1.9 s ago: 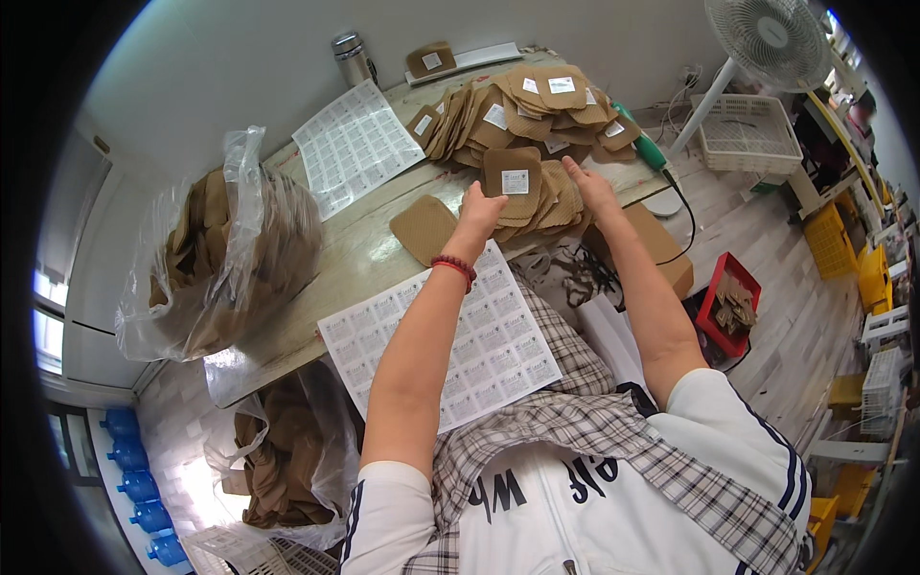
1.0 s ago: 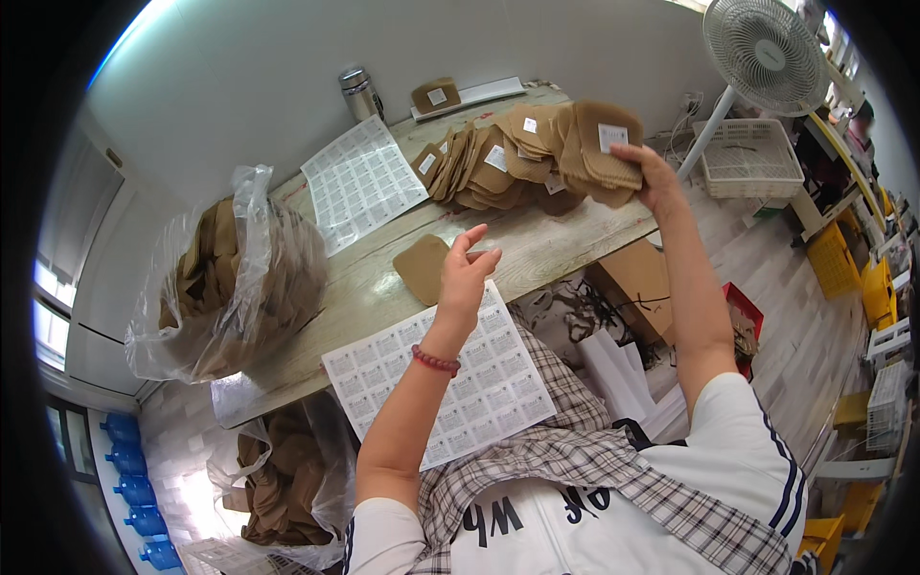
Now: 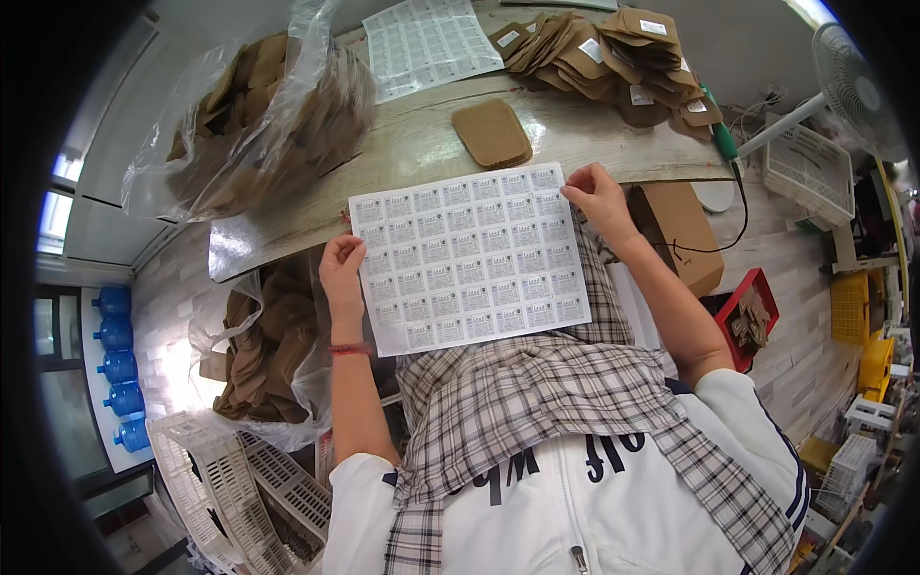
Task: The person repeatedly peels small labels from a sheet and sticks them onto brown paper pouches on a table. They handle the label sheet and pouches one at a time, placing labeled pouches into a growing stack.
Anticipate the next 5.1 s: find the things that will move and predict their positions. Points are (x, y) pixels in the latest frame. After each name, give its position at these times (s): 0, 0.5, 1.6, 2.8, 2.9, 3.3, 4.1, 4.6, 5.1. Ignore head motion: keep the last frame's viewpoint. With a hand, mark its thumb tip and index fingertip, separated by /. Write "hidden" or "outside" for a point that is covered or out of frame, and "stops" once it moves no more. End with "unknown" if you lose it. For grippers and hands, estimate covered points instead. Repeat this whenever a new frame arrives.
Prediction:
white sheet of labels: (469, 260) (463, 250) (471, 277) (467, 273) (464, 275) (456, 274) (480, 268) (486, 278) (466, 283)
left hand: (362, 247)/(359, 240) (343, 245)/(341, 228) (319, 301)/(310, 289) (502, 227)/(495, 222) (502, 223)/(497, 221) (456, 237)/(461, 205) (420, 237)/(421, 198) (386, 274)/(377, 262) (416, 254)/(417, 236)
right hand: (562, 189)/(573, 183) (561, 166)/(558, 138) (588, 200)/(585, 179) (568, 211)/(574, 197) (555, 195)/(561, 175) (569, 209)/(573, 206) (527, 212)/(532, 205) (536, 205)/(541, 202) (511, 220)/(512, 222)

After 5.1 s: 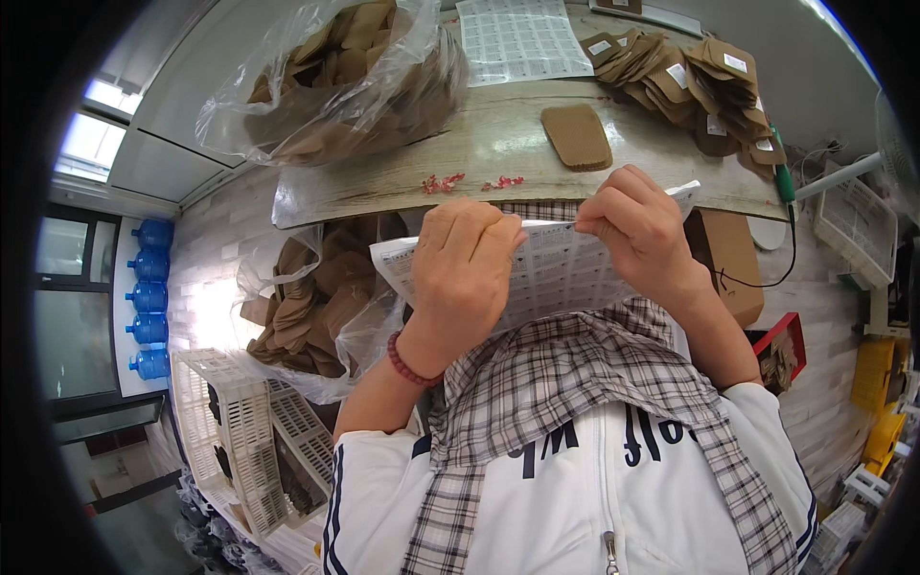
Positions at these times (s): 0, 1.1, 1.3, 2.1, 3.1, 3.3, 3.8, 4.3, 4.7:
white sheet of labels: (535, 270) (526, 248) (526, 244) (520, 246) (527, 249) (527, 251) stops
small white label: hidden hidden (595, 182) (591, 184) (592, 142) (584, 147) stops
left hand: (510, 233)/(516, 218) (525, 186)/(539, 171) (575, 178)/(584, 162) (575, 168)/(572, 169) (570, 168)/(570, 168) (569, 169)/(569, 169) stops
right hand: (596, 220)/(599, 222) (618, 179)/(623, 175) (613, 177)/(620, 173) (606, 174)/(607, 166) (600, 124)/(602, 127) (591, 129)/(592, 130) stops

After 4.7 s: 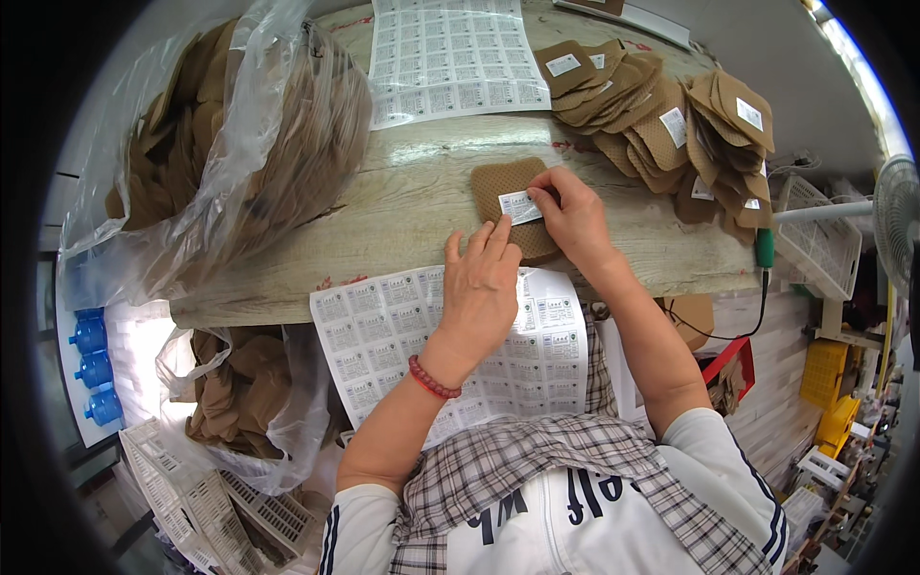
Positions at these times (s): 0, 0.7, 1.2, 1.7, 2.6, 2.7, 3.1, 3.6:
brown paper pouch: (516, 210) (507, 212) (573, 187) (630, 245) stops
small white label: (520, 207) (511, 207) (576, 187) (632, 245) stops
small white label: hidden hidden (508, 277) (513, 269) (533, 201) (512, 205) (501, 212) (499, 212)
left hand: (505, 268)/(507, 263) (498, 271)/(495, 271) (497, 260)/(491, 261) (506, 266)/(500, 266) (484, 276)/(484, 273) (484, 282)/(489, 273) stops
right hand: (532, 191)/(537, 187) (534, 188)/(538, 186) (607, 171)/(609, 167) (532, 271)/(536, 266) (550, 196)/(552, 199) (526, 196)/(528, 199) (513, 199)/(518, 198) (512, 202)/(516, 199)

